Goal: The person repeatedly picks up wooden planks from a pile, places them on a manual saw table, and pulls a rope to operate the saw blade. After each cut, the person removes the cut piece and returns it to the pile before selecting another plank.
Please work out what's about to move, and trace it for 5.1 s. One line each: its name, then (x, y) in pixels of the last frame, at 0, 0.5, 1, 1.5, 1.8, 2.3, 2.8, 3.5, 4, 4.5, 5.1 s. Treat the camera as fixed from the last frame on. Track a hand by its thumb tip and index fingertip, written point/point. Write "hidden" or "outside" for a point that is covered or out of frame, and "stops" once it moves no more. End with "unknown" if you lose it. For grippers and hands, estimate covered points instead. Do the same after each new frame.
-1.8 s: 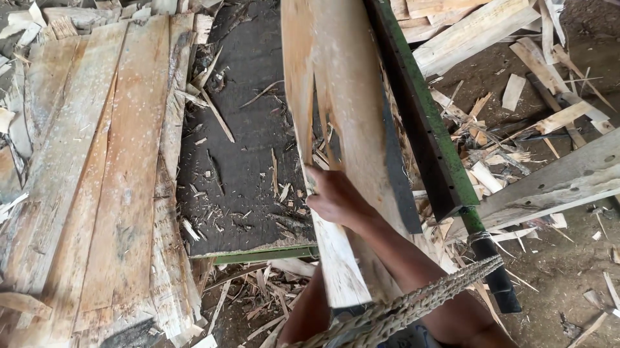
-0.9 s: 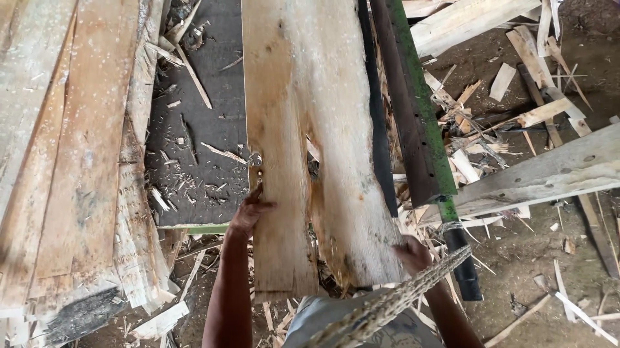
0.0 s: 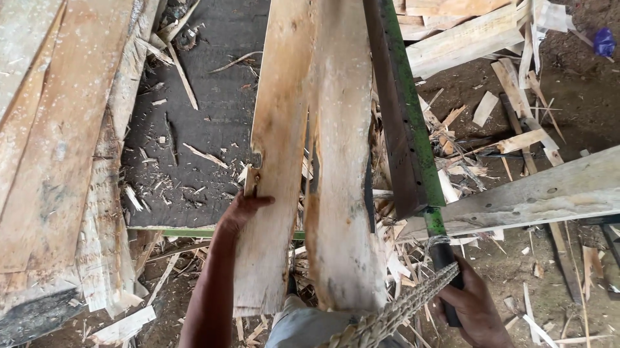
wide split wood veneer sheet: (312, 145) (310, 151) (305, 147) (305, 140) (307, 140) (312, 126) (305, 131) (317, 132) (320, 146) (319, 139) (291, 115)
green cutter blade lever with roped handle: (402, 111) (399, 119) (392, 113) (387, 119) (378, 124) (387, 132) (380, 141) (401, 147) (375, 112) stops
left hand: (276, 201)/(267, 183) (274, 209)/(274, 203) (262, 203)/(269, 201) (269, 188)/(271, 187) (270, 189)/(273, 187) (273, 167)/(277, 166) (262, 171)/(272, 174) (272, 183)/(267, 172) (342, 231)/(341, 208) (361, 239)/(361, 209) (238, 217)/(222, 207)
right hand: (435, 280)/(438, 258) (423, 273)/(433, 252) (420, 268)/(426, 245) (413, 265)/(420, 245) (402, 269)/(410, 251) (412, 280)/(421, 258) (398, 270)/(401, 259) (418, 270)/(417, 259) (383, 261)/(387, 245) (379, 271)/(380, 259) (364, 248)/(361, 240)

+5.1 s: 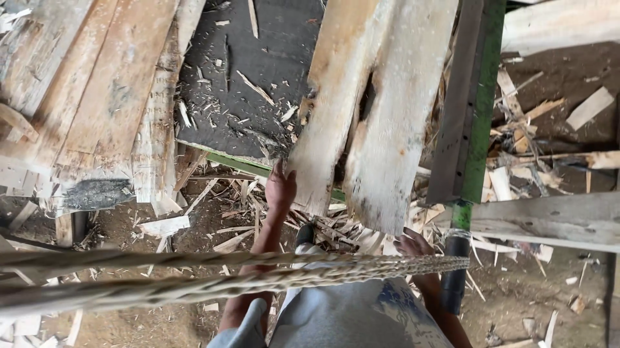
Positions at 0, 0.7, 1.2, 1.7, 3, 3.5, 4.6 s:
wide split wood veneer sheet: (373, 87) (372, 83) (359, 98) (265, 76) outside outside outside
left hand: (294, 171)/(281, 158) (292, 176)/(288, 167) (299, 168)/(301, 155) (237, 168)/(231, 153) outside outside outside
right hand: (404, 241)/(402, 232) (373, 246)/(356, 234) (380, 250)/(371, 236) (326, 226)/(328, 212) (47, 154)/(35, 148) (174, 167)/(173, 161) (152, 144)/(149, 127)

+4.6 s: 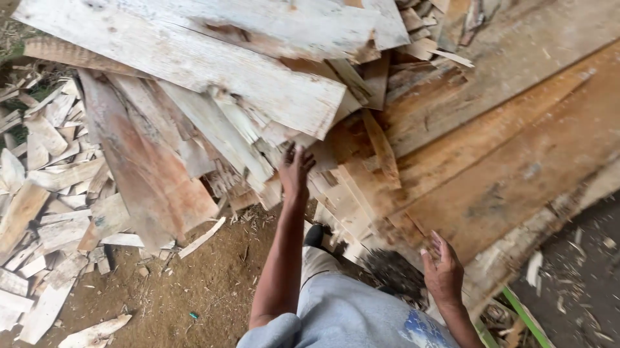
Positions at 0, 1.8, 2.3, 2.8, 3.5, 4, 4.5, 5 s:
wide split wood veneer sheet: (218, 43) (244, 58) (249, 94) (256, 48) (318, 37) (330, 66) (305, 68) (275, 64)
left hand: (301, 149)/(293, 144) (229, 28)/(224, 38) (205, 58)/(225, 52) outside (253, 29)/(252, 26) (288, 59)/(278, 59) (249, 57)/(250, 57) (221, 66)/(213, 66)

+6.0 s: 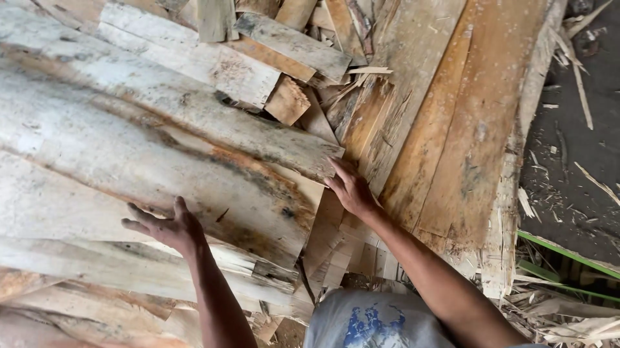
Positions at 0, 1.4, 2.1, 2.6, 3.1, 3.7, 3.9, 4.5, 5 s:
wide split wood veneer sheet: (155, 130) (139, 104) (138, 87) (134, 74) (135, 87) (186, 121) stops
pale veneer plank with jagged end: (415, 68) (399, 28) (390, 29) (387, 59) (425, 26) (501, 61) (504, 64) (489, 89) (463, 120)
narrow curled pinkish veneer strip: hidden hidden hidden hidden hidden hidden hidden (458, 212) (493, 89)
left hand: (180, 194)/(133, 198) (250, 156)/(222, 141) (293, 191)/(257, 158) (290, 144)/(249, 115) (315, 163)/(284, 137) (424, 169)/(408, 154) (426, 147)/(408, 140) (447, 123)/(443, 120) (429, 154)/(434, 154)
right hand: (328, 176)/(332, 156) (390, 135)/(397, 126) (380, 142)/(413, 131) (381, 151)/(411, 138) (395, 153)/(435, 134) (495, 215)/(520, 193) (505, 234)/(534, 206) (507, 263)/(529, 251) (596, 274)/(594, 256)

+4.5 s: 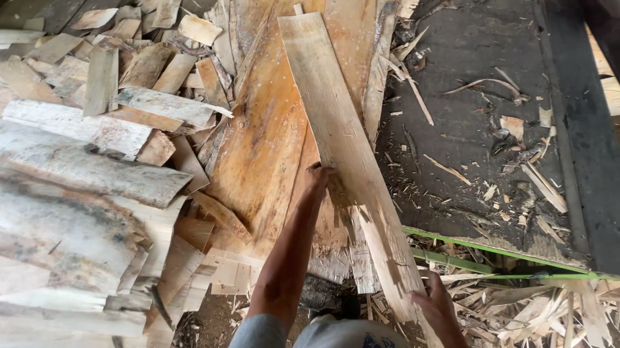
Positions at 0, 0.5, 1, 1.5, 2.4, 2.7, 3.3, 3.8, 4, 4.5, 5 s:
green cutter blade lever with roped handle: (605, 29) (605, 29) (605, 29) (605, 29) outside outside outside outside outside outside outside
pale veneer plank with jagged end: (339, 145) (306, 175) (330, 200) (384, 231) (474, 186) (471, 179) (454, 184) (469, 188) (494, 186) (521, 164) (552, 169)
narrow curled pinkish veneer strip: (362, 251) (363, 135) stops
left hand: (334, 170)/(333, 167) (319, 203)/(324, 203) (405, 221)/(397, 215) (416, 251)/(415, 249) (541, 209)/(519, 209) (541, 202)/(516, 208) (523, 205)/(510, 208) (518, 209)/(508, 205) (529, 216)/(515, 207) (525, 271)/(499, 261) (571, 232)/(554, 219)
right hand: (407, 295)/(428, 276) (483, 289)/(477, 272) (571, 265)/(575, 256) outside outside outside outside outside outside outside outside

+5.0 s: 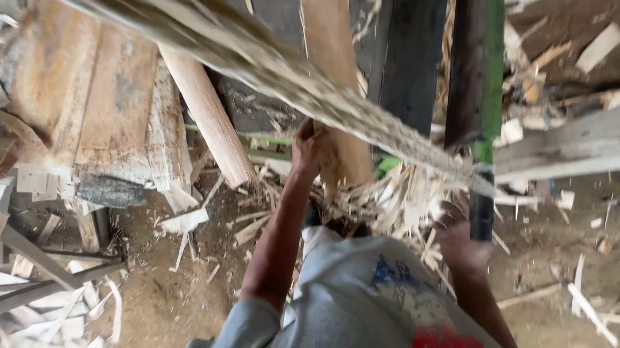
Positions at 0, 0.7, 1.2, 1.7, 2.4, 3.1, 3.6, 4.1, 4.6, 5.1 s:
pale veneer plank with jagged end: (331, 63) (357, 109) (346, 101) (330, 82) (118, 110) outside outside outside outside hidden
narrow curled pinkish veneer strip: (199, 102) (199, 102) (199, 102) (199, 102) (199, 102) (199, 102) (188, 65) (214, 76) (284, 68) (370, 111)
left hand: (328, 127)/(326, 116) (346, 176)/(337, 176) (347, 194)/(346, 188) (310, 166)/(311, 157) (109, 187)/(116, 184) (150, 172)/(155, 164) (232, 184)/(233, 172) (248, 156)/(255, 152) (299, 169)/(301, 162) (340, 170)/(343, 170)
right hand: (462, 211)/(446, 195) (363, 212)/(362, 218) (400, 214)/(399, 222) (362, 203)/(362, 187) (188, 169)/(191, 153) (185, 175)/(183, 153) (249, 207)/(256, 172) (279, 201)/(278, 182) (321, 224)/(318, 220) (344, 230)/(343, 217)

